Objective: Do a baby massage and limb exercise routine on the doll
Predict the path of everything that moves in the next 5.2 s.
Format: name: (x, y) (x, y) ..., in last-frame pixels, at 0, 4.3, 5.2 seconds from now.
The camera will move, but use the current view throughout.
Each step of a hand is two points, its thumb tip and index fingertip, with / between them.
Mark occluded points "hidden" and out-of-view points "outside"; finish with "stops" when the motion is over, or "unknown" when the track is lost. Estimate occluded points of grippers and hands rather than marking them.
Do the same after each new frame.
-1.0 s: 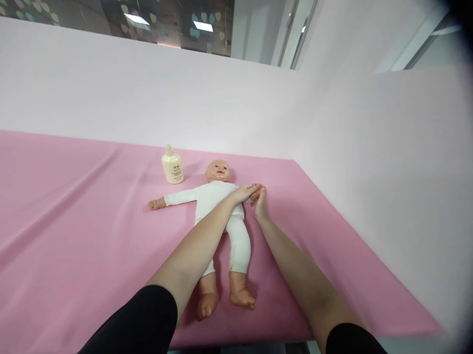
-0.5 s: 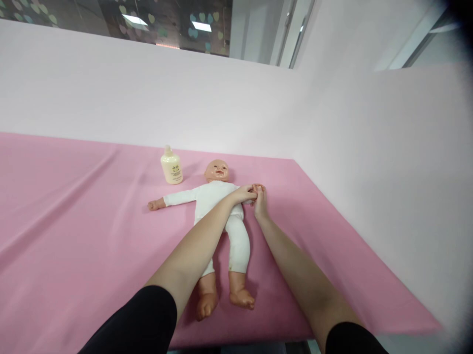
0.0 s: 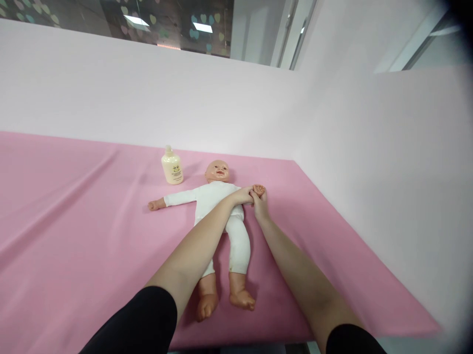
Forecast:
left hand: (253, 203)/(263, 197) (264, 193)/(257, 193) (265, 193)/(257, 194)

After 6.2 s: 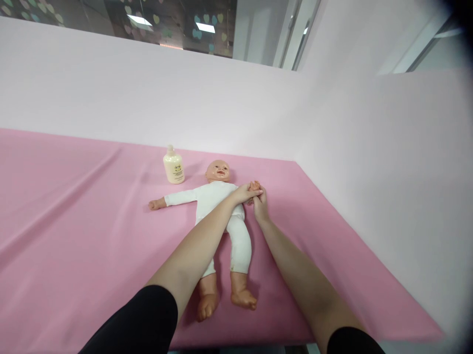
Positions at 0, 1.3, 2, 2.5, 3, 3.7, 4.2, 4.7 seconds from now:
right hand: (252, 192)/(254, 183) (255, 189)/(253, 187) (260, 187)/(258, 187) (270, 189)/(271, 191) unknown

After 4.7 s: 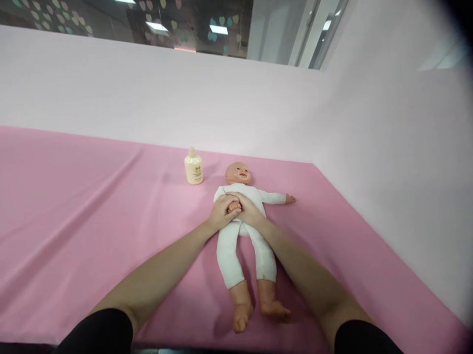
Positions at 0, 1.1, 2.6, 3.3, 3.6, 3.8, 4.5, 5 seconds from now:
left hand: (241, 208)/(239, 205) (238, 206)/(237, 197) (238, 204)/(239, 197) (238, 204)/(237, 194) (238, 204)/(236, 195) (238, 204)/(236, 196) (237, 202)/(235, 197) (231, 200)/(231, 196)
right hand: (229, 211)/(225, 195) (230, 206)/(226, 193) (233, 205)/(237, 205) (233, 204)/(230, 194) (233, 204)/(230, 195) (233, 205)/(231, 195) (232, 203)/(227, 194) (234, 203)/(227, 191)

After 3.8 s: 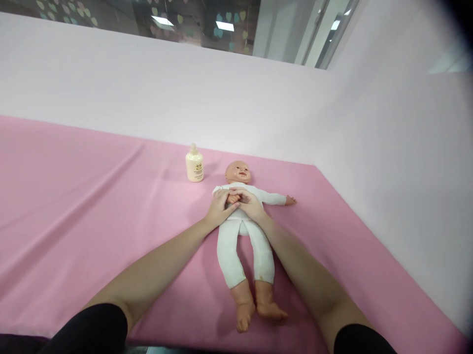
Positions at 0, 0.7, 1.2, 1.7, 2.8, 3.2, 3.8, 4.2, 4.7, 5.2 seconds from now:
left hand: (238, 203)/(236, 195) (237, 201)/(235, 196) (231, 199)/(231, 195) (228, 203)/(230, 197) (235, 202)/(232, 198) (236, 201)/(232, 197) (227, 194)/(234, 197) (235, 201)/(234, 198) (232, 204)/(234, 197) (236, 201)/(231, 201)

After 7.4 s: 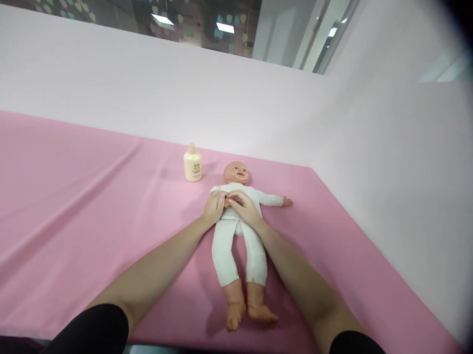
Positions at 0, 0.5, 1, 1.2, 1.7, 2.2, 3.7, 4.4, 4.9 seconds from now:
left hand: (224, 194)/(231, 201) (224, 194)/(231, 201) (225, 194)/(230, 203) (224, 194)/(231, 202) (236, 206)/(233, 199) (229, 205)/(233, 196) (229, 200)/(229, 195) stops

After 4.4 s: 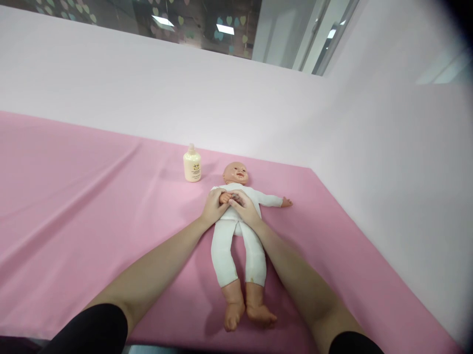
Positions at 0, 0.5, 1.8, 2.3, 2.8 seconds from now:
left hand: (230, 200)/(228, 196) (231, 199)/(228, 196) (205, 187)/(195, 180) unknown
right hand: (229, 201)/(227, 194) (233, 197)/(227, 193) (228, 206)/(222, 204) (223, 276)/(229, 235) (224, 254)/(236, 213)

